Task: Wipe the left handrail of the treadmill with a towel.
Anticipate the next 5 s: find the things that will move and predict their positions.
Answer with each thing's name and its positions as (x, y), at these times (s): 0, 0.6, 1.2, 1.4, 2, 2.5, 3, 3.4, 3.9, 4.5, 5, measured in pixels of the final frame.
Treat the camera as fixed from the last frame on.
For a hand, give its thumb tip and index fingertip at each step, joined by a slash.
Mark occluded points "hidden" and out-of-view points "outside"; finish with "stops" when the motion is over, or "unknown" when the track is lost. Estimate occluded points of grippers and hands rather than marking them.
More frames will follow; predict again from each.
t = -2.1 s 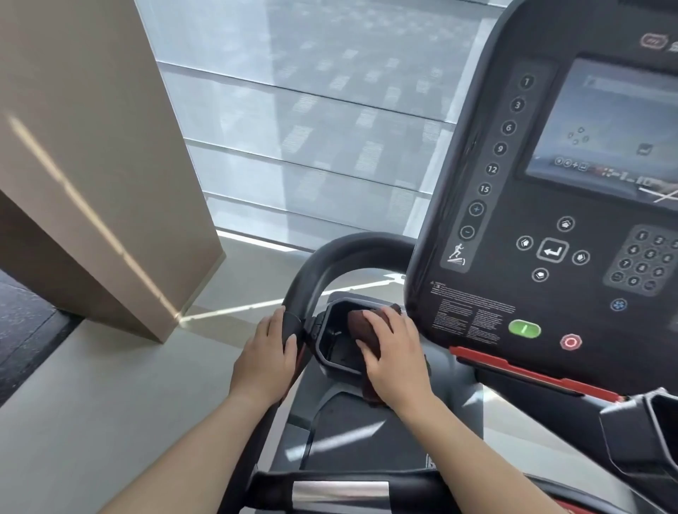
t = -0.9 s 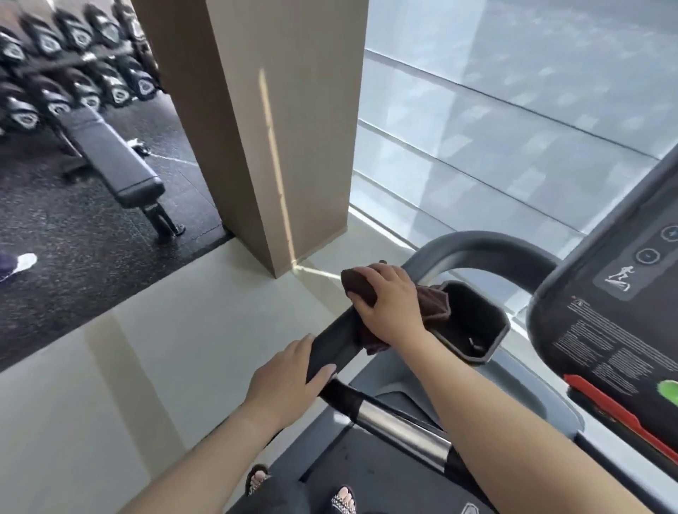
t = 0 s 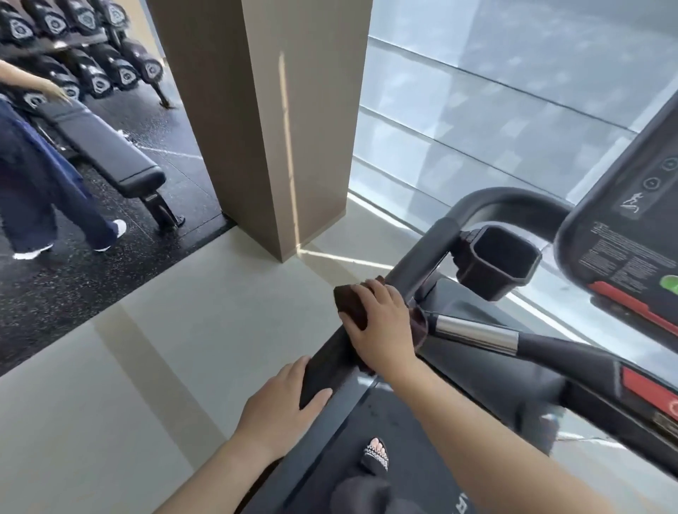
dark brown towel: (366, 316) (343, 330) (341, 341) (325, 360) (220, 461) (217, 471) (272, 409) (263, 425) (198, 467) (195, 499) (194, 493)
left hand: (328, 384)/(314, 350) (318, 394)/(307, 375) (287, 420)/(277, 395) (283, 425)/(277, 397) outside/(196, 491) outside (170, 471)/(195, 439) (231, 398)/(251, 375) (234, 391)/(255, 384) (255, 411)/(281, 408) (278, 392)/(303, 399)
right hand: (344, 312)/(353, 288) (329, 325)/(337, 303) (314, 320)/(322, 301) (297, 351)/(304, 326) (204, 453)/(226, 420) (204, 462)/(235, 428) (260, 399)/(287, 373) (249, 412)/(278, 381) (187, 444)/(224, 419) (200, 466)/(233, 465) (202, 453)/(223, 461)

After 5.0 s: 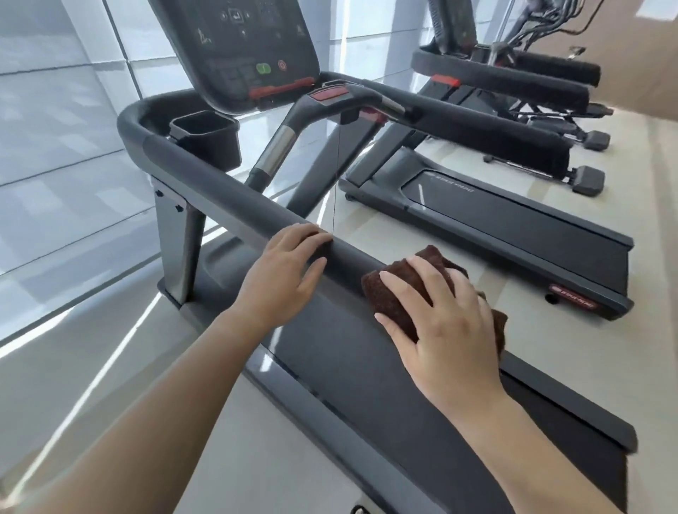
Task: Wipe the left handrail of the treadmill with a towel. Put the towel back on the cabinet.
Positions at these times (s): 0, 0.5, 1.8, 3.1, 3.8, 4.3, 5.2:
dark brown towel: (418, 297) (419, 309) outside hidden hidden hidden outside
left hand: (321, 257)/(329, 233) (306, 258)/(325, 233) (512, 419)/(529, 385) unknown
right hand: (384, 311)/(390, 274) (387, 310)/(400, 277) (603, 495)/(634, 468) unknown

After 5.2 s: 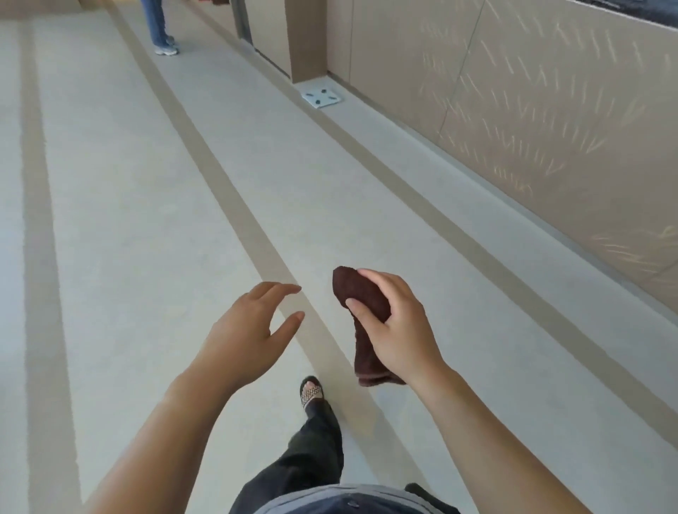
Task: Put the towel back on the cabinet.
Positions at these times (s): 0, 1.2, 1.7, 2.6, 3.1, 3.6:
dark brown towel: (367, 311) (307, 20) outside outside outside outside
left hand: (301, 313)/(303, 288) (290, 21)/(289, 20) outside outside outside outside
right hand: (350, 300)/(356, 271) (299, 16)/(300, 11) outside outside outside outside

